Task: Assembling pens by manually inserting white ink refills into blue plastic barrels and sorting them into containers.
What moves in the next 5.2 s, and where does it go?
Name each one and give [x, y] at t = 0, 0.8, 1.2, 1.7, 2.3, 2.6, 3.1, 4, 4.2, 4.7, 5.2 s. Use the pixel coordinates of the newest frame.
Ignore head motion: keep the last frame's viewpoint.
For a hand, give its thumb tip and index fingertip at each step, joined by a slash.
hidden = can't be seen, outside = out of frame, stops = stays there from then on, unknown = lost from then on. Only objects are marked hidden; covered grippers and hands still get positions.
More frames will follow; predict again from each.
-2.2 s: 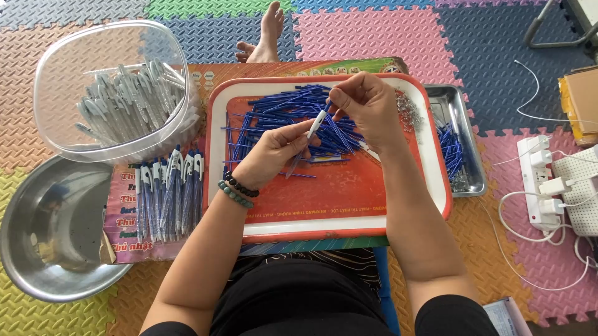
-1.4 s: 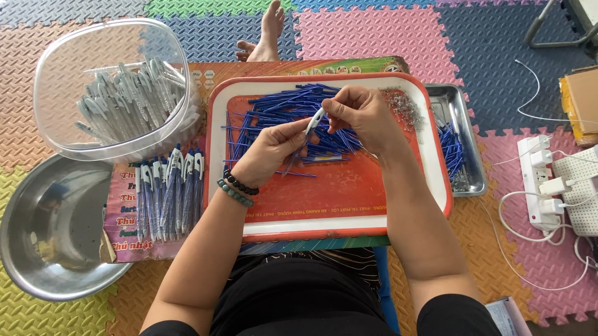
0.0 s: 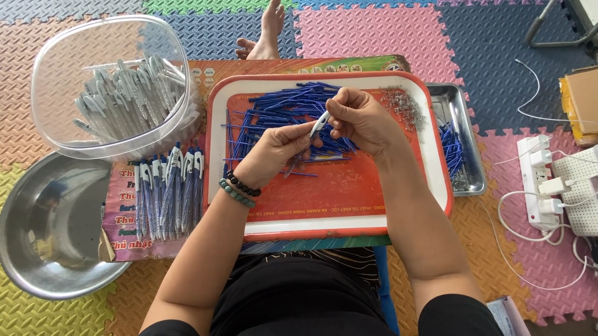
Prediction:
clear pen with white clip: [310, 136] [312, 135] [280, 122] [158, 179] hidden hidden hidden hidden hidden hidden hidden
clear pen with white clip: hidden hidden hidden hidden hidden hidden hidden [291, 103] [306, 122] [313, 133] [298, 123]
left hand: [305, 138]/[315, 120] [306, 138]/[315, 119] [273, 130]/[280, 113] [158, 184]/[153, 168] [132, 141]/[132, 137] [129, 82]/[121, 79] [142, 98]/[140, 96] [302, 108]/[299, 98] [318, 130]/[313, 116] [315, 147]/[317, 118] [300, 125]/[301, 108]
right hand: [328, 101]/[334, 107] [328, 99]/[337, 108] [387, 80]/[391, 80] [385, 122]/[382, 116] [385, 110]/[385, 101] [385, 106]/[387, 105] [387, 99]/[387, 94] [368, 105]/[379, 102] [364, 91]/[366, 94] [325, 93]/[335, 91] [328, 118]/[328, 108]

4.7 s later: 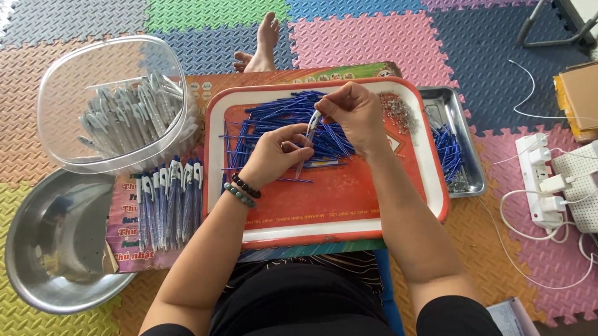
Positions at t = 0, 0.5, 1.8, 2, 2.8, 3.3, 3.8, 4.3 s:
clear pen with white clip: [307, 141] [292, 131] [301, 141] [301, 141] [296, 138] [301, 143] stops
blue pen plunger: hidden hidden hidden hidden hidden [326, 97] [324, 105] [322, 110]
left hand: [310, 154]/[311, 126] [295, 133]/[295, 117] [302, 147]/[304, 130] [301, 146]/[303, 129] [297, 140]/[300, 123] [301, 145]/[303, 128] stops
right hand: [317, 101]/[326, 100] [322, 126]/[322, 116] [325, 95]/[331, 87] [323, 96]/[328, 93] [351, 129]/[351, 126] [328, 92]/[336, 79] [328, 96]/[329, 86] [325, 97]/[329, 94]

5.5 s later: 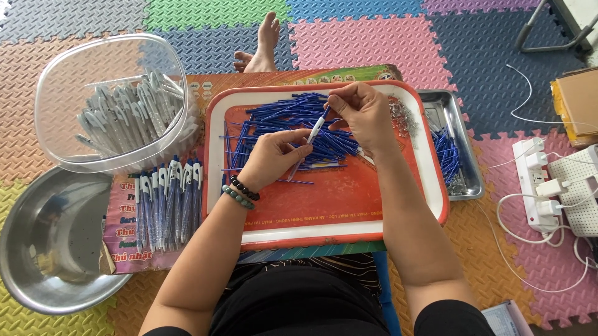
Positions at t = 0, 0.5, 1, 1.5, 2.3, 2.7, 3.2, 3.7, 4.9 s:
clear pen with white clip: [306, 147] [311, 151] [311, 152] [301, 137] [301, 139] [299, 136] [301, 139] [304, 140] [177, 135]
left hand: [306, 150]/[309, 132] [311, 153]/[313, 135] [310, 154]/[312, 136] [303, 143]/[306, 128] [301, 142]/[304, 126] [300, 141]/[303, 126] [301, 142]/[304, 126] [301, 146]/[306, 129] [186, 140]/[168, 111]
right hand: [331, 96]/[334, 94] [330, 95]/[334, 97] [329, 98]/[334, 100] [326, 102]/[327, 109] [321, 106]/[325, 118] [317, 102]/[321, 108] [317, 103]/[327, 118] [323, 106]/[329, 114] [374, 121]/[374, 117]

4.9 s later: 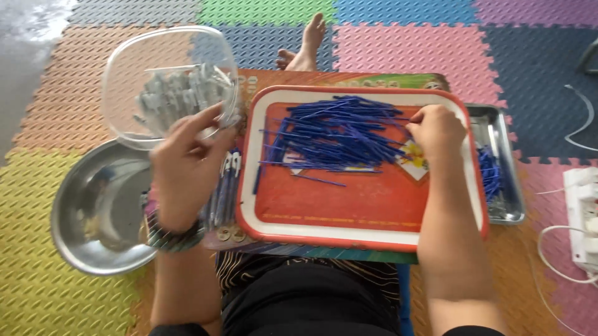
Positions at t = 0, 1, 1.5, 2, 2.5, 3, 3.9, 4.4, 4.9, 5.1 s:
red tray with white rim: [362, 166] [362, 166] [363, 171] [372, 165] [318, 172] stops
bunch of assembled blue pens: [218, 191] [218, 191] [210, 181] [208, 181] [205, 187] [213, 174] [172, 191] [97, 217] [94, 169] [103, 162]
left hand: [230, 132]/[217, 103] [225, 181]/[169, 161] [234, 186]/[182, 155] [238, 186]/[175, 153] [215, 166]/[187, 169] [236, 173]/[213, 169] [187, 188]/[193, 176] [83, 230]/[103, 178] [83, 174]/[93, 140] [96, 164]/[109, 138]
right hand: [413, 127]/[414, 123] [412, 127]/[414, 122] [335, 248]/[336, 234] [368, 247]/[371, 241] [214, 214]/[250, 181] [220, 167]/[230, 175] [197, 201]/[203, 168] [121, 226]/[124, 170] [385, 168]/[373, 145] [476, 184]/[454, 158]

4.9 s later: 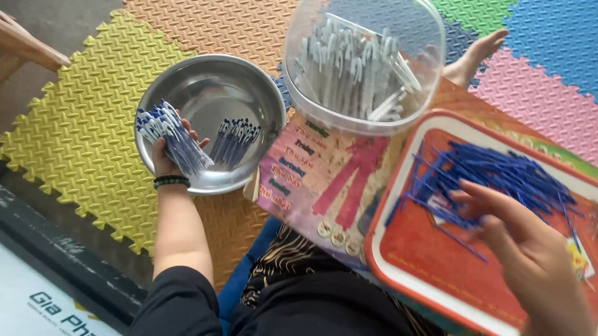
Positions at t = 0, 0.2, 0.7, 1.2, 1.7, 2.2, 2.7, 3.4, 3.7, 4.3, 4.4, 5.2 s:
clear pen with white clip: hidden hidden hidden hidden hidden hidden hidden [254, 65] [439, 156] [450, 190] [451, 190] [445, 189]
red tray with white rim: [509, 224] [509, 224] [509, 224] [509, 224] outside outside outside stops
bunch of assembled blue pens: [174, 138] [182, 130] [220, 136] [236, 219] stops
left hand: [161, 140]/[174, 110] [172, 133]/[186, 112] [220, 141]/[204, 132] [178, 124]/[132, 107] [244, 105]/[254, 94] [291, 97]/[292, 82] [257, 99]/[232, 92] [257, 69]/[249, 57] [430, 140]/[445, 105] [464, 187]/[465, 171] [463, 189]/[463, 171] [453, 187]/[461, 168]
right hand: [484, 218]/[468, 190] [563, 256]/[535, 222] [572, 311]/[571, 264] outside [414, 298]/[409, 280] [398, 272]/[405, 270] [526, 175]/[524, 173] [484, 166]/[484, 165] [481, 164]/[482, 153] [487, 167]/[496, 163] [485, 170]/[493, 165] [487, 168]/[491, 167]

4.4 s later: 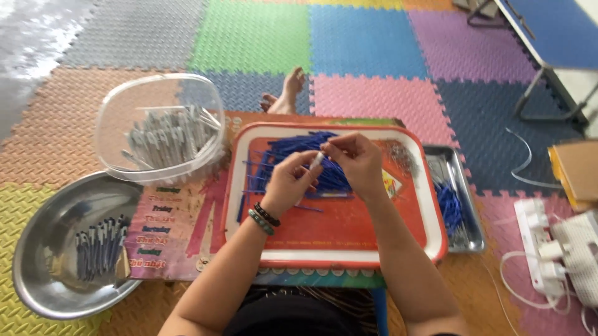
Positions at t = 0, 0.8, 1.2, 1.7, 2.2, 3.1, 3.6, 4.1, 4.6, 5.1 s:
clear pen with white clip: [312, 171] [307, 171] [305, 173] [311, 183] [314, 188] [300, 175] [310, 184] [313, 188] [313, 190] [311, 181]
left hand: [319, 167]/[317, 152] [313, 168]/[315, 151] [306, 166]/[308, 147] [316, 174]/[318, 154] [319, 183]/[324, 161] [300, 163]/[298, 136] [312, 177]/[315, 155] [316, 182]/[321, 163] [318, 186]/[323, 166] [315, 179]/[318, 163]
right hand: [325, 147]/[331, 142] [328, 145]/[333, 143] [335, 168]/[333, 160] [360, 126]/[369, 114] [357, 130]/[369, 118] [327, 184]/[325, 177] [341, 142]/[345, 127] [335, 145]/[337, 131] [336, 144]/[344, 141] [339, 143]/[338, 139]

